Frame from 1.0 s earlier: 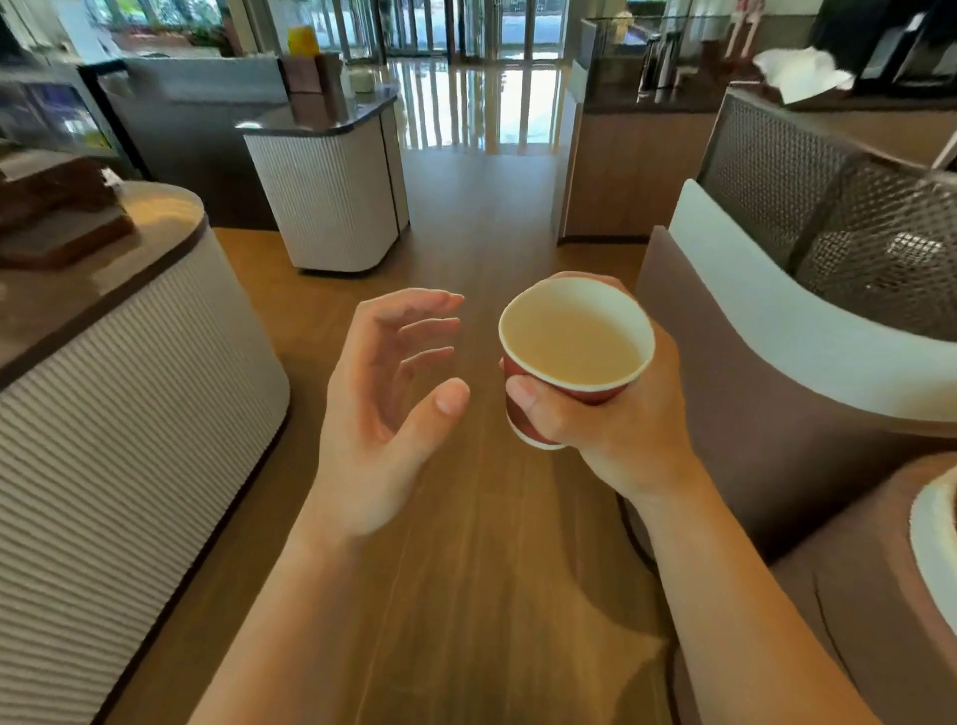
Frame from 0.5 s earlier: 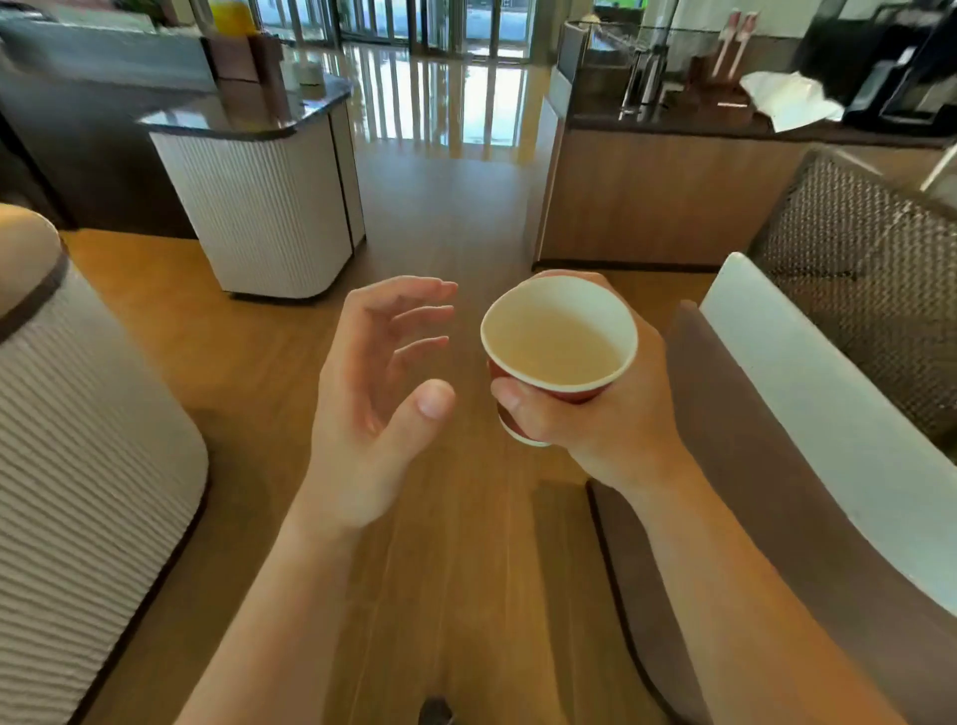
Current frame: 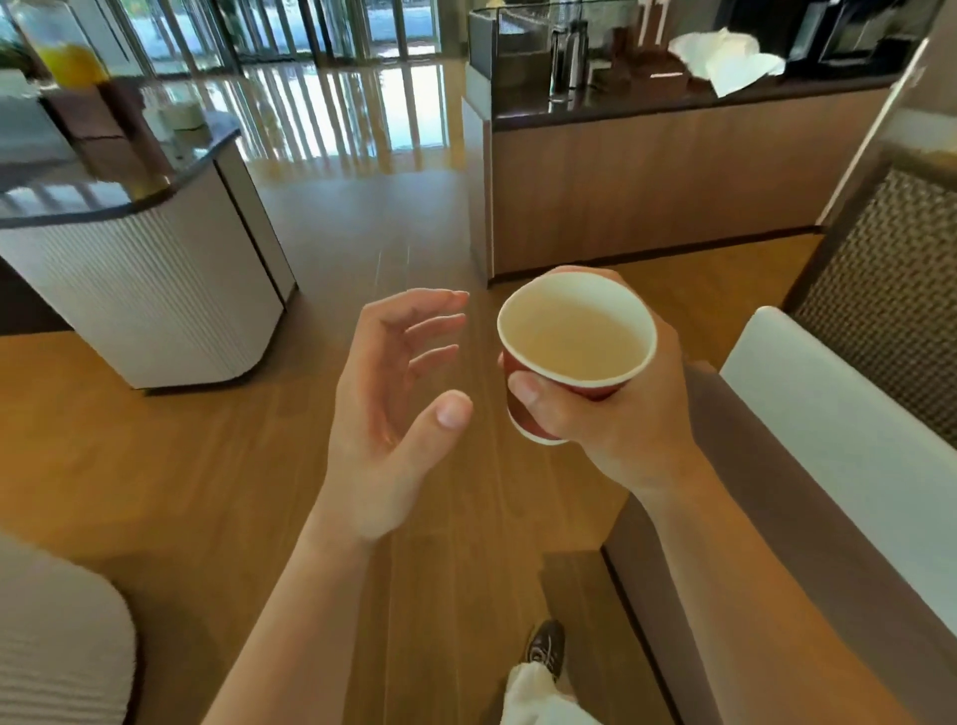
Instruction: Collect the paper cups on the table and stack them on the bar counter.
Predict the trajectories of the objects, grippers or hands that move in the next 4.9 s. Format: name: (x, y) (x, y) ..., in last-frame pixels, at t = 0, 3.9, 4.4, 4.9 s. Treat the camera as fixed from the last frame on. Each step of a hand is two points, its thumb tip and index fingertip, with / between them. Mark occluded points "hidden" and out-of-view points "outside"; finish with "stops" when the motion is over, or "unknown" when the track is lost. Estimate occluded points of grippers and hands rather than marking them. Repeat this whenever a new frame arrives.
red paper cup: (571, 351) outside stops
right hand: (514, 366)/(557, 272) outside outside outside

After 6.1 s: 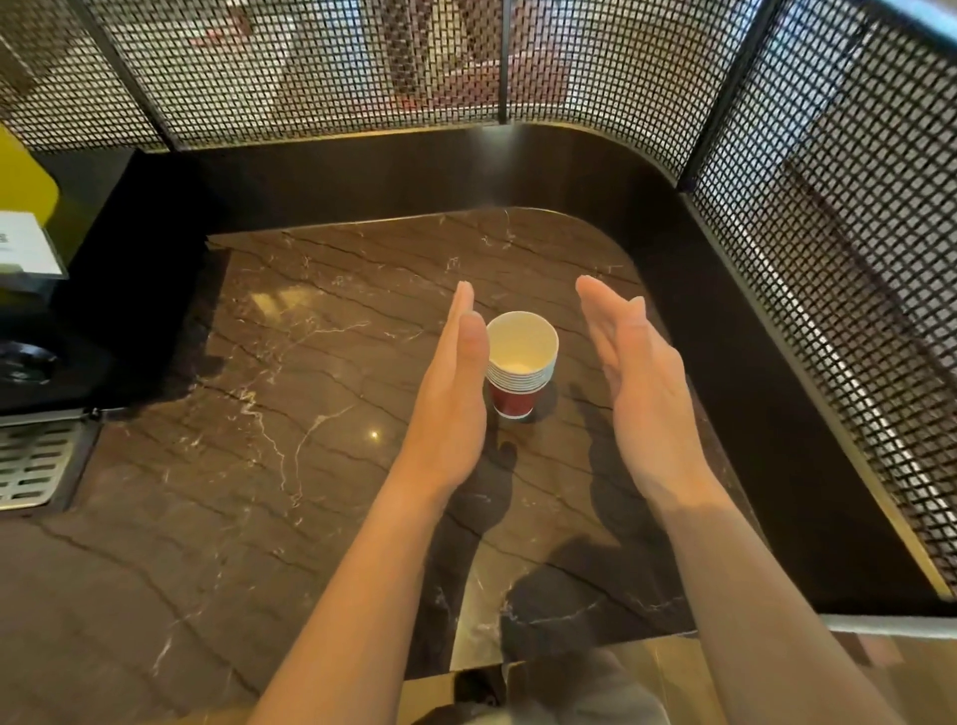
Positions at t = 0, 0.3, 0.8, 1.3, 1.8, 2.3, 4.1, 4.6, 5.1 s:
red paper cup: (514, 402) (513, 401) (399, 395) (377, 401) (377, 401) (377, 401) hidden hidden hidden
stack of red paper cups: (520, 359) (517, 358) (390, 351) (363, 365) (363, 365) (363, 365) hidden hidden hidden
right hand: (623, 304)/(581, 271) (559, 347)/(548, 319) (416, 338)/(407, 319) (372, 347)/(385, 307) (667, 299)/(672, 205) unknown

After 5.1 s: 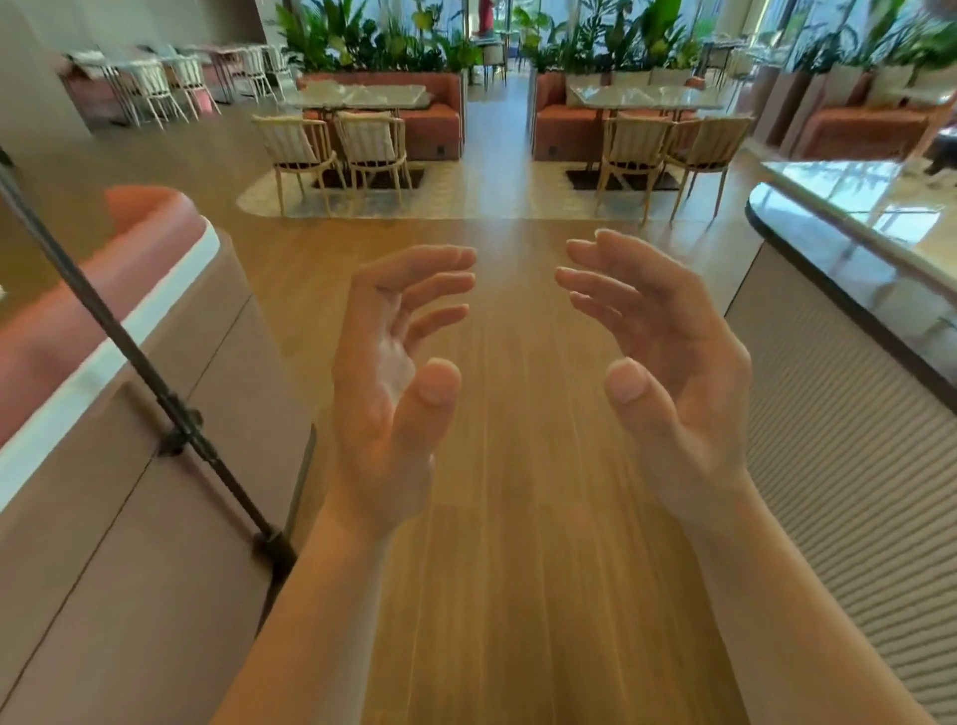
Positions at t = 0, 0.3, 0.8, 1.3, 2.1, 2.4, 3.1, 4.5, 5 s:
left hand: (452, 329)/(448, 255) (553, 193)/(534, 175) (641, 96)/(625, 96) (616, 52)/(614, 54) (696, 32)/(697, 34) (700, 42)/(703, 45) (734, 30)/(742, 33) (840, 19)/(850, 22) (893, 12)/(902, 14)
right hand: (610, 335)/(607, 241) (634, 208)/(628, 178) (689, 107)/(686, 100) (652, 53)/(662, 48) (725, 33)/(738, 29) (729, 44)/(741, 43) (754, 30)/(770, 30) (851, 21)/(869, 21) (904, 16)/(922, 15)

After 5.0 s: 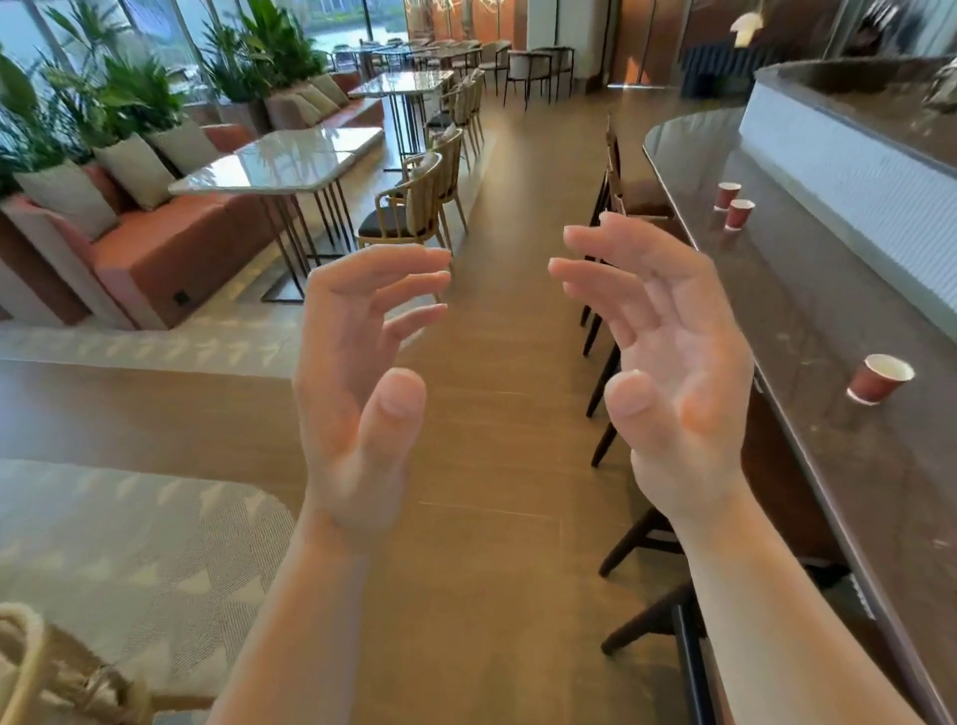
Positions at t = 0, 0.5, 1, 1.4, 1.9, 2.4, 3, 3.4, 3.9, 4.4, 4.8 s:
red paper cup: (727, 196) (727, 196) (727, 196) (727, 196) (727, 196) (727, 196) (727, 196) (727, 196) (736, 184) (716, 100) (648, 73)
red paper cup: (737, 214) (737, 214) (737, 214) (737, 214) (737, 214) (737, 214) (737, 214) (737, 214) (750, 198) (729, 113) (649, 85)
left hand: (409, 323)/(416, 248) (386, 136)/(400, 127) (441, 82)/(453, 82) (507, 48)/(513, 49) (552, 50)/(562, 54) (622, 48)/(637, 53) (727, 128)/(734, 129) (734, 184)/(737, 178) (739, 188)/(746, 176) (716, 105)/(729, 93) (645, 82)/(660, 64)
right hand: (621, 337)/(612, 218) (450, 137)/(474, 114) (476, 88)/(501, 79) (534, 51)/(552, 43) (570, 52)/(589, 50) (630, 48)/(656, 47) (734, 124)/(758, 132) (734, 184)/(763, 192) (736, 184)/(761, 186) (714, 106)/(738, 97) (640, 79)/(655, 67)

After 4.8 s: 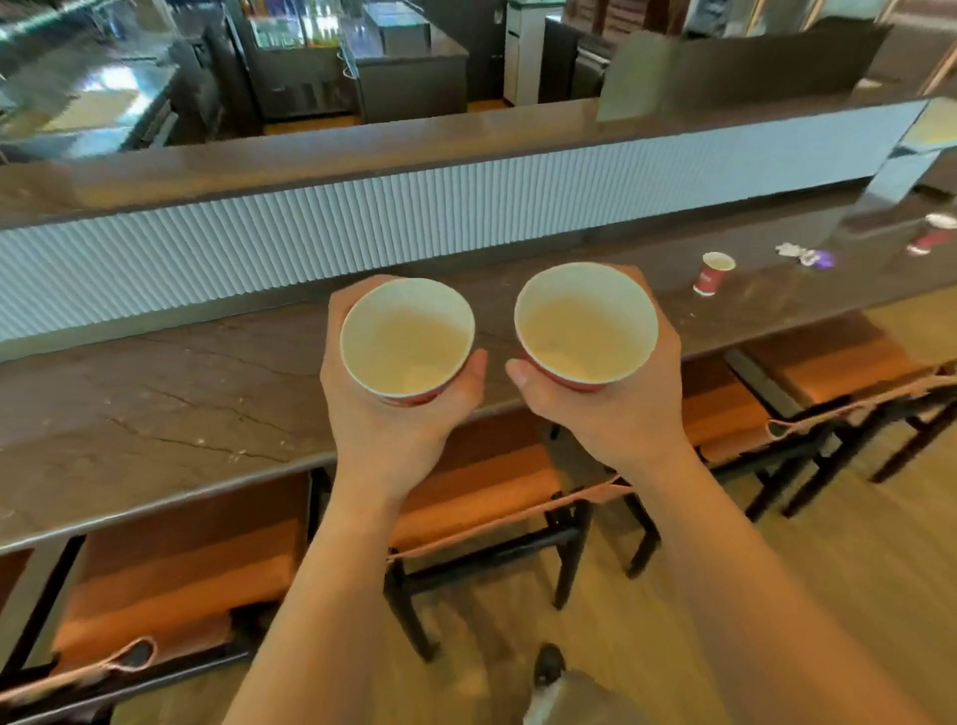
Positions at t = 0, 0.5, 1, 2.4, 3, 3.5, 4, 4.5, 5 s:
red paper cup: (407, 342) outside outside outside outside outside outside outside outside
red paper cup: (585, 327) outside outside outside outside outside outside outside outside
left hand: (473, 356)/(394, 286) outside/(947, 307) outside outside outside outside outside outside outside
right hand: (516, 361)/(574, 275) outside outside outside outside outside outside outside outside

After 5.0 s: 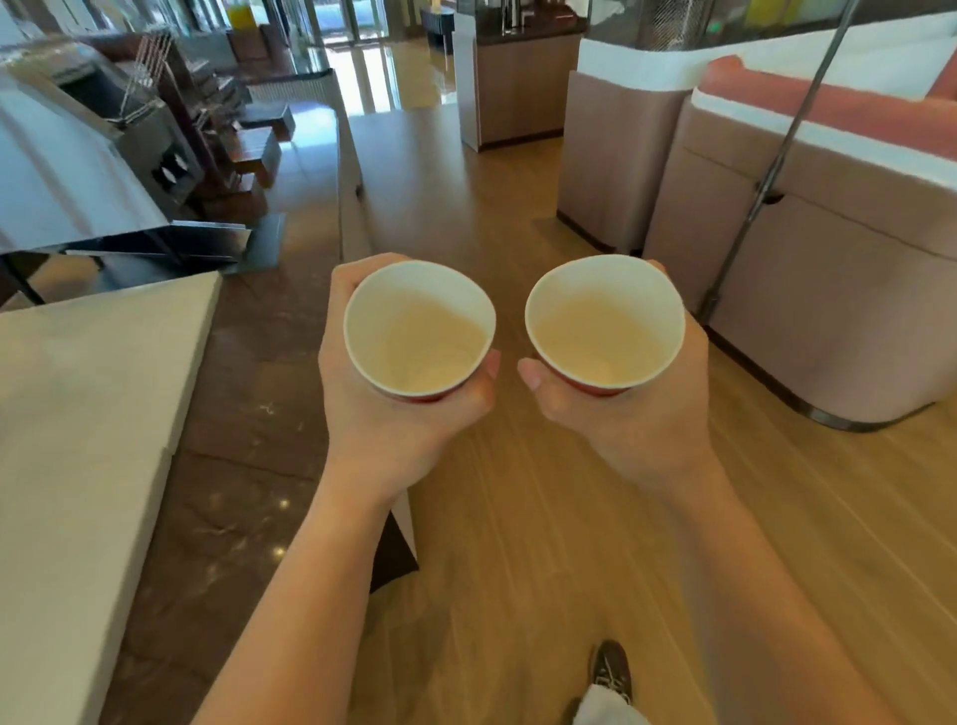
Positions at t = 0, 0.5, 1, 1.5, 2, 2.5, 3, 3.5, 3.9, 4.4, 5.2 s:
red paper cup: (419, 332) (513, 141) (425, 73) (434, 60) (453, 25) (441, 17) (461, 16) (479, 3) outside outside outside
red paper cup: (604, 326) (615, 116) (491, 47) (482, 44) (493, 18) (472, 7) (489, 5) outside outside outside outside
left hand: (490, 355)/(410, 272) (555, 150)/(504, 107) (454, 75)/(416, 53) (456, 64)/(430, 48) (470, 29)/(450, 14) (454, 18)/(437, 9) (473, 16)/(460, 10) (490, 4)/outside outside outside outside
right hand: (524, 366)/(591, 272) (577, 145)/(602, 89) (471, 65)/(482, 31) (466, 55)/(476, 34) (480, 24)/(487, 14) (461, 13)/(469, 2) (479, 10)/outside outside outside outside outside

